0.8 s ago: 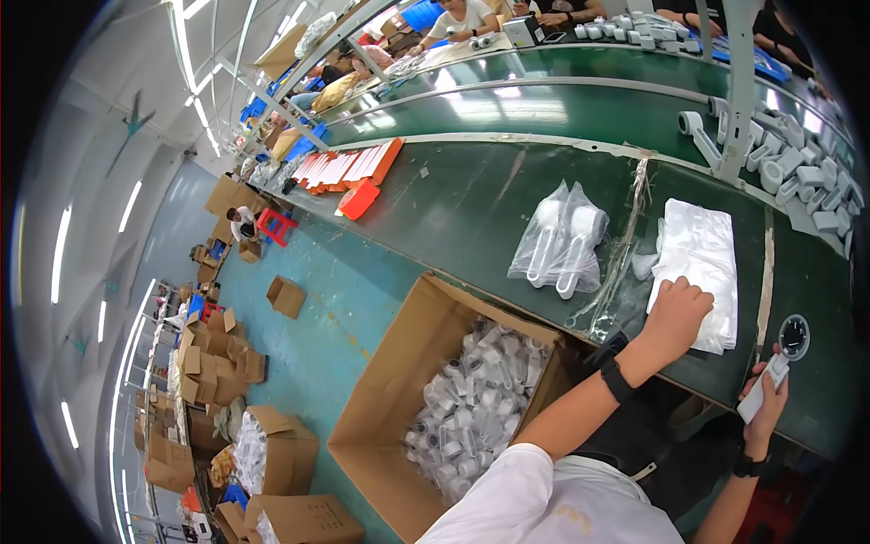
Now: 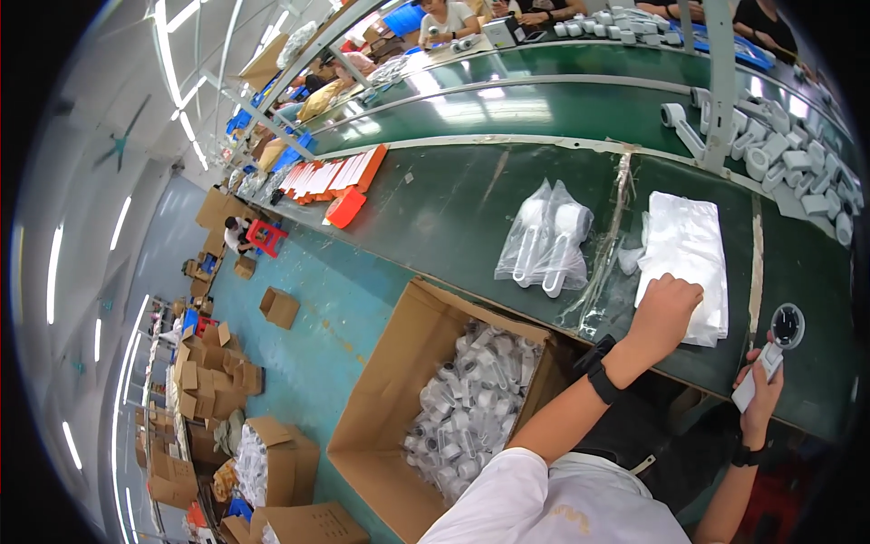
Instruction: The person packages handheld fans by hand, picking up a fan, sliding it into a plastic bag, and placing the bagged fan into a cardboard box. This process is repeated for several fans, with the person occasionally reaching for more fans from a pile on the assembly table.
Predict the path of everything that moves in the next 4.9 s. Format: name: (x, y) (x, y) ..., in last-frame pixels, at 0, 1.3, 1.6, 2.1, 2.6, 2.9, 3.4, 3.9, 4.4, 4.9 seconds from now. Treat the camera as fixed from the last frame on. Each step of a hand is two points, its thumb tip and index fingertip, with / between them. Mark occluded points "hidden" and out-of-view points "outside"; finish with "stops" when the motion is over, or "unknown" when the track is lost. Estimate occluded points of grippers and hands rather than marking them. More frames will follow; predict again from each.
white handheld fan: (774, 350) (750, 337) (715, 402) (706, 368) (724, 335) (731, 324) (704, 314) (514, 226) (569, 225) (569, 225)
clear plastic bag: (682, 269) (696, 349) (708, 343) (700, 339) (714, 314) (732, 327) (706, 322) (507, 230) (561, 232) (561, 232)
left hand: (696, 301)/(698, 296) (689, 324)/(685, 319) (700, 324)/(696, 319) (690, 325)/(688, 320) (701, 358)/(702, 351) (697, 391)/(702, 384) (687, 364)/(698, 341) (501, 286)/(482, 272) (486, 261)/(466, 255) (669, 332)/(674, 313)
right hand: (758, 360)/(770, 332) (722, 372)/(757, 338) (708, 437)/(739, 363) (696, 399)/(704, 352) (710, 363)/(725, 330) (726, 343)/(744, 316) (736, 351)/(750, 328) (703, 361)/(704, 353) (714, 355)/(714, 349) (784, 258)/(789, 230)

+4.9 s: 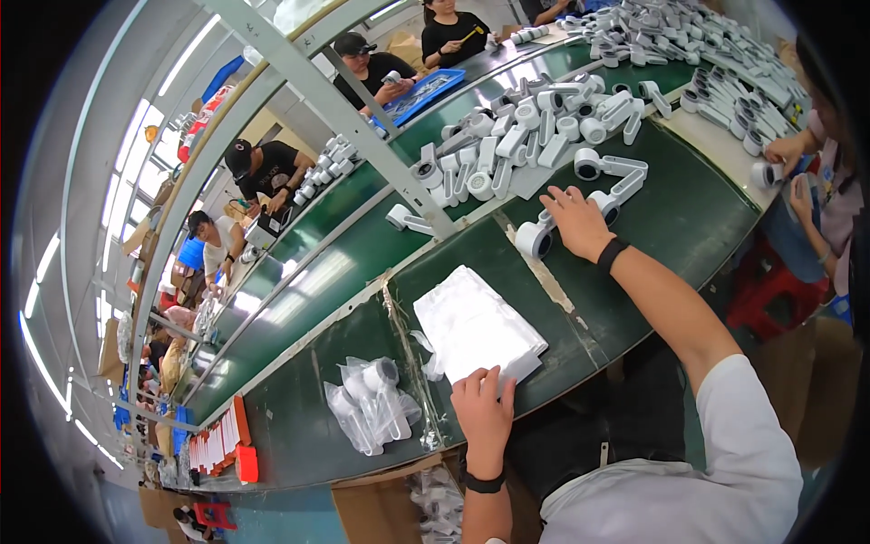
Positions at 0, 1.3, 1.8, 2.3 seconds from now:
white handheld fan: (541, 233) (516, 316) (553, 343) (537, 386)
clear plastic bag: (478, 329) (495, 369) (507, 361) (510, 365)
left hand: (509, 381)/(497, 368) (480, 365)/(472, 361) (497, 369)/(492, 366) (492, 380)/(489, 371)
right hand: (561, 220)/(546, 198) (522, 357)/(534, 323) (572, 375)/(567, 328) (564, 391)/(539, 362)

